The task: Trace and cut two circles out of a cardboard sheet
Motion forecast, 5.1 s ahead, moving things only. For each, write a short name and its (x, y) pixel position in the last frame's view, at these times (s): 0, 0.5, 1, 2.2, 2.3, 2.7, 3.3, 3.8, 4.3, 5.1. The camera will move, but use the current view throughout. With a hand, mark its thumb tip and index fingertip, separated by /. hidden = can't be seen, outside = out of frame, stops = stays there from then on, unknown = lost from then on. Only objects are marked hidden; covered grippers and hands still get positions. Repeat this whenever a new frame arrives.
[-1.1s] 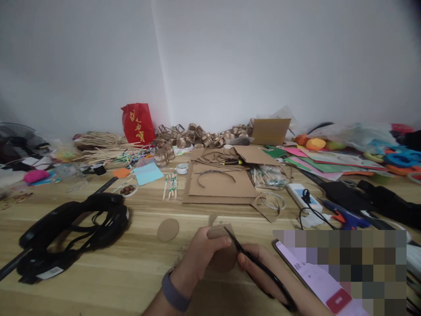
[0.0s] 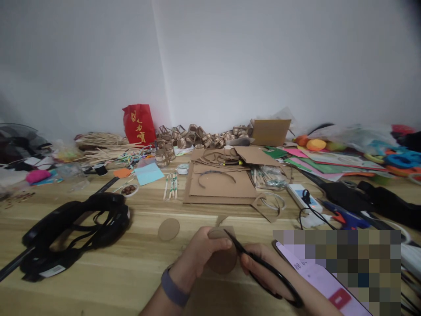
brown cardboard piece: (223, 248) (222, 245) (222, 238) (224, 242) stops
left hand: (234, 245)/(234, 241) (231, 238)/(231, 233) (231, 230)/(229, 225) (233, 235)/(229, 231) (233, 235)/(229, 231) (231, 236)/(228, 230) (231, 237)/(230, 229) (232, 238)/(230, 227) (231, 238)/(229, 229) (232, 238)/(233, 226)
right hand: (239, 252)/(249, 273) (236, 247)/(246, 271) (236, 248)/(240, 266) unknown

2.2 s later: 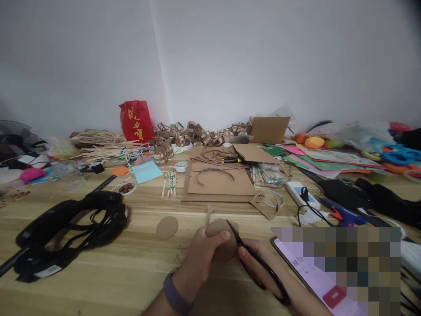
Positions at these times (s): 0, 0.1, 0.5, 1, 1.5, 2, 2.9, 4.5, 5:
left hand: (232, 233)/(228, 229) (232, 233)/(228, 228) (230, 234)/(227, 228) (230, 235)/(228, 227) (231, 236)/(229, 225) (230, 236)/(228, 227) (231, 236)/(231, 224) (236, 244)/(234, 233) (237, 246)/(238, 232)

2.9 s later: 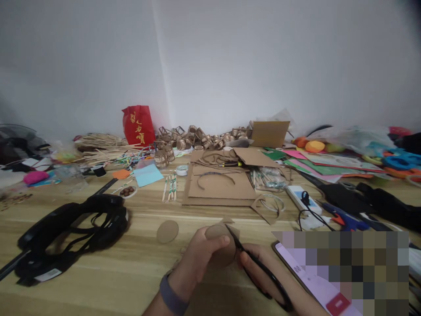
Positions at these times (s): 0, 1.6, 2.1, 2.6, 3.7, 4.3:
left hand: (231, 240)/(232, 229) (236, 249)/(234, 238) (237, 250)/(239, 236) (230, 234)/(229, 235) (227, 235)/(223, 232) (227, 235)/(223, 231)
right hand: (241, 254)/(241, 272) (240, 254)/(245, 272) (240, 256)/(247, 273) (232, 254)/(235, 270) (234, 257)/(244, 271) (242, 254)/(242, 271)

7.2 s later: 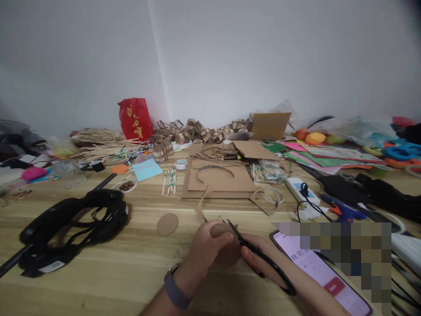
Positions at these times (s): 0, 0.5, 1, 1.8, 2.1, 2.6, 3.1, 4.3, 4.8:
brown cardboard piece: (225, 244) (226, 245) (226, 245) (225, 246) (224, 246) (224, 237) (221, 234) stops
left hand: (232, 236)/(229, 229) (234, 237)/(230, 232) (234, 237)/(230, 232) (234, 238)/(228, 235) (234, 238)/(230, 235) (232, 228)/(227, 221) stops

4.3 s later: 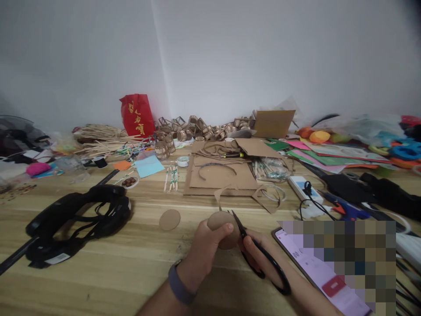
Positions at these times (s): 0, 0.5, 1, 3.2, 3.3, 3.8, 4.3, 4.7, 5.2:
left hand: (235, 225)/(234, 221) (235, 226)/(233, 222) (234, 226)/(232, 221) (238, 234)/(238, 226) (237, 234)/(238, 226) (238, 235)/(239, 226) (236, 237)/(235, 226) stops

